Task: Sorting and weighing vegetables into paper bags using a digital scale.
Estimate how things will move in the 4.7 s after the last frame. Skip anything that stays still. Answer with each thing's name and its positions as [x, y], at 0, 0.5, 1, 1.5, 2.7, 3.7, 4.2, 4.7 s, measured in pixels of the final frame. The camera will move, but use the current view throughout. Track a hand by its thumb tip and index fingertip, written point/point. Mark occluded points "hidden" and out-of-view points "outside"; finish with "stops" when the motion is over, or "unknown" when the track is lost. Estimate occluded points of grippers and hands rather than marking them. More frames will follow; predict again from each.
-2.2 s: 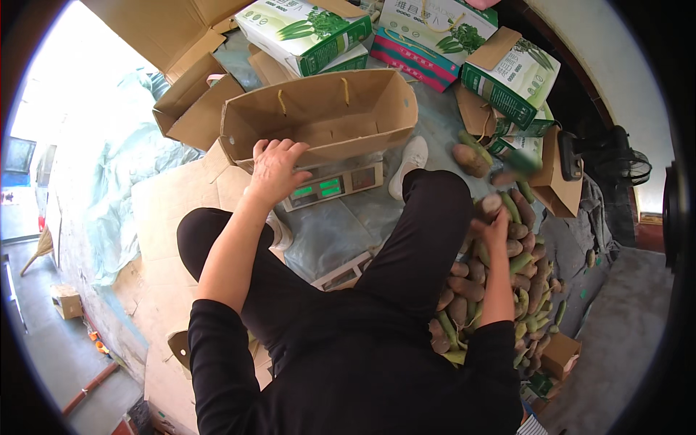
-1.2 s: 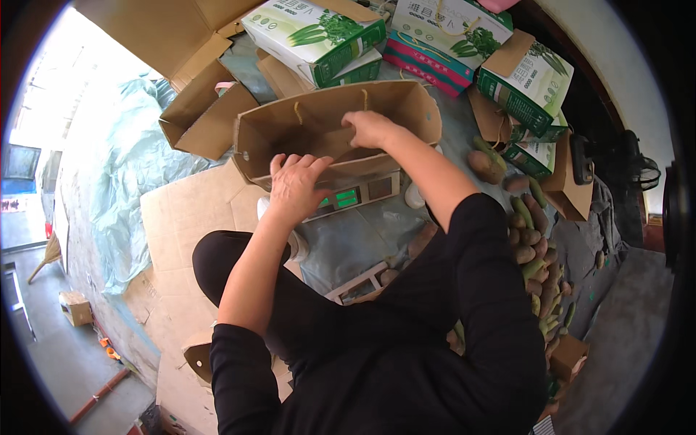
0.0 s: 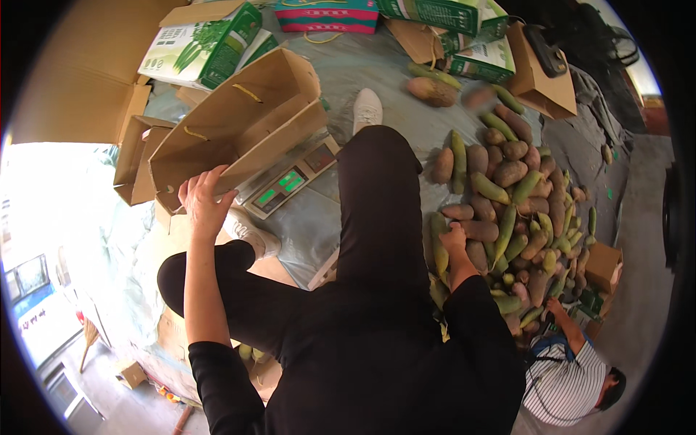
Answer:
yellow-green radish: [438, 244] [442, 209] [444, 163] [231, 33] hidden hidden hidden hidden
left hand: [233, 193]/[225, 166] [234, 192]/[226, 168] [228, 183]/[228, 169] [235, 185]/[234, 173] [228, 180]/[227, 167] [216, 183]/[216, 168] [217, 186]/[216, 174] [223, 187]/[223, 176]
right hand: [440, 236]/[451, 224] [422, 237]/[436, 225] [434, 179]/[448, 159] [278, 50]/outside [445, 118]/[446, 107] [456, 232]/[458, 230] [447, 214]/[449, 211] [453, 215]/[458, 203]

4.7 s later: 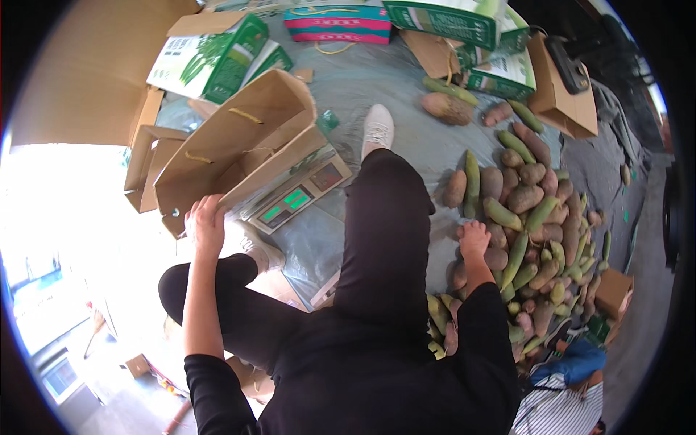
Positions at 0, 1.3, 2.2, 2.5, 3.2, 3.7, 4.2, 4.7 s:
reddish-brown radish: [462, 232] [264, 113] hidden hidden hidden hidden hidden hidden
green radish with a pale tip: hidden hidden [416, 277] [416, 277] [416, 277] [448, 301] [438, 144] [210, 147]
left hand: [222, 209]/[223, 197] [236, 209]/[237, 201] [222, 204]/[223, 190] [219, 203]/[220, 190] [226, 206]/[228, 192] [232, 208]/[233, 194] stops
right hand: [461, 238]/[468, 227] [269, 120]/[258, 106] [447, 248]/[452, 241] [421, 275]/[427, 271] [420, 289]/[422, 290] [447, 268]/[444, 272] [483, 146]/[473, 154] [176, 124]/[181, 138]

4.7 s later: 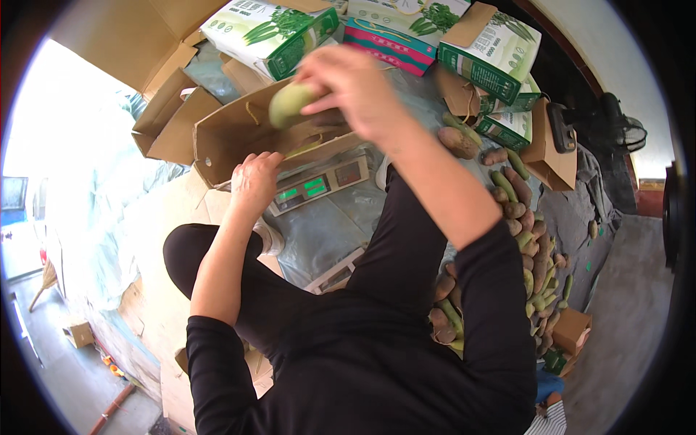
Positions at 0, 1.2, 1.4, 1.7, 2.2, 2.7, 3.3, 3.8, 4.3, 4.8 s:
green radish with a pale tip: [294, 101] [297, 132] stops
plump brown radish: [452, 209] [452, 209] [452, 209] [450, 205] [454, 212] [439, 173] [390, 77] [336, 117] stops
right hand: [312, 60]/[303, 75] [427, 238]/[427, 237] [438, 227]/[445, 225] [441, 214]/[455, 215] [441, 219]/[451, 222] [433, 219]/[435, 223] [405, 97]/[406, 66] [391, 97]/[395, 72] [432, 234]/[436, 230] [445, 237]/[459, 233]

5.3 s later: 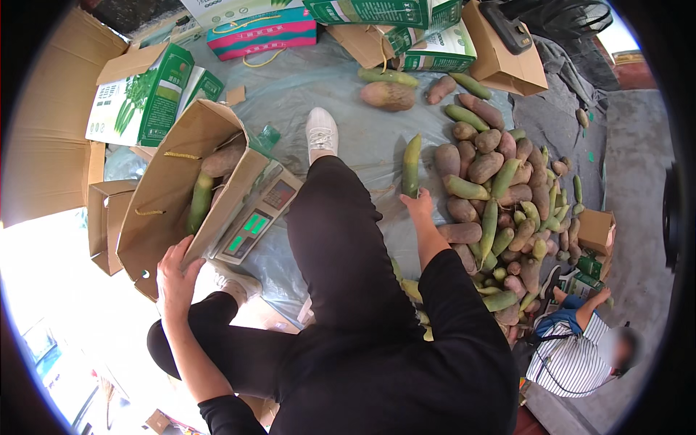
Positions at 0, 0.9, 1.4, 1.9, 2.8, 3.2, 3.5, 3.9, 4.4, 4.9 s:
long dark green radish: [411, 166] [402, 130] [228, 103] [194, 215] stops
curved light green radish: [465, 188] [465, 188] [465, 188] [465, 188] [465, 188] [465, 188] [465, 188] [476, 194] [486, 212] [445, 139]
right hand: [402, 198]/[420, 189] [399, 168]/[396, 164] [281, 158]/[259, 115] [221, 158]/[211, 135] [391, 246]/[391, 245] [390, 231]/[389, 228] [437, 193]/[436, 180] [448, 185]/[448, 176] [459, 197]/[458, 181] [464, 143]/[477, 125]

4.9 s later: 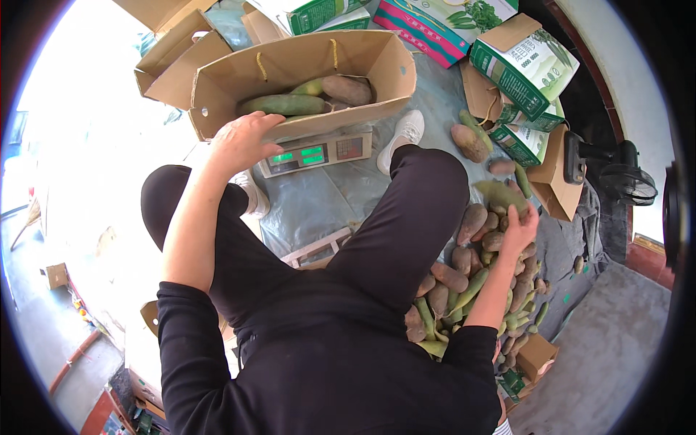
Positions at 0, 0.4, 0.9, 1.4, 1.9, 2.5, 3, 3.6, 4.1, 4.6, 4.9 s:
curved light green radish: [501, 197] [502, 85] [322, 85] stops
small brown radish: [425, 285] [425, 285] [425, 285] [425, 285] [425, 285] [419, 282] [439, 254] [472, 202] [354, 35] hidden hidden
left hand: [276, 150]/[278, 119] [276, 149]/[278, 118] [275, 151]/[277, 119] [259, 141]/[269, 113] [261, 133]/[272, 109] [263, 136]/[269, 114] [275, 144]/[280, 118] [274, 145]/[280, 118] [277, 147]/[281, 118] [274, 144]/[277, 116] [271, 141]/[278, 114]
right hand: [513, 207]/[527, 202] [556, 130]/[570, 110] [419, 68]/[433, 44] [453, 225]/[455, 219] [399, 291]/[401, 291] [415, 284]/[428, 282] [395, 289]/[401, 279] [458, 205]/[474, 196] [351, 53]/[376, 13] [410, 69]/[411, 56] [420, 81]/[421, 70]

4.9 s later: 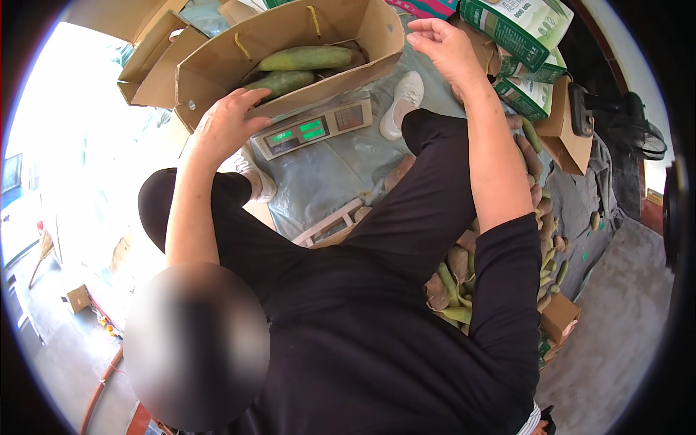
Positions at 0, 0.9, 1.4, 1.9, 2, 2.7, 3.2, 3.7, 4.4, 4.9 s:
slender green radish: [497, 250] [497, 250] [497, 250] [497, 250] [497, 250] [497, 250] [494, 250] [502, 234] [506, 31] [355, 57]
left hand: [262, 121]/[265, 92] [251, 116]/[261, 88] [257, 108]/[266, 84] [246, 106]/[255, 83] [254, 106]/[262, 83] [258, 104]/[261, 82] [267, 110]/[271, 87] [261, 109]/[265, 81] [256, 116]/[257, 88] [249, 120]/[250, 93]
right hand: [409, 37]/[409, 26] [480, 17]/[475, 12] [457, 232]/[460, 230] [396, 270]/[394, 271] [408, 267]/[407, 268] [460, 272]/[461, 273] [468, 271]/[472, 268] [510, 257]/[511, 259] [590, 47]/[591, 40] [366, 15]/[361, 7]

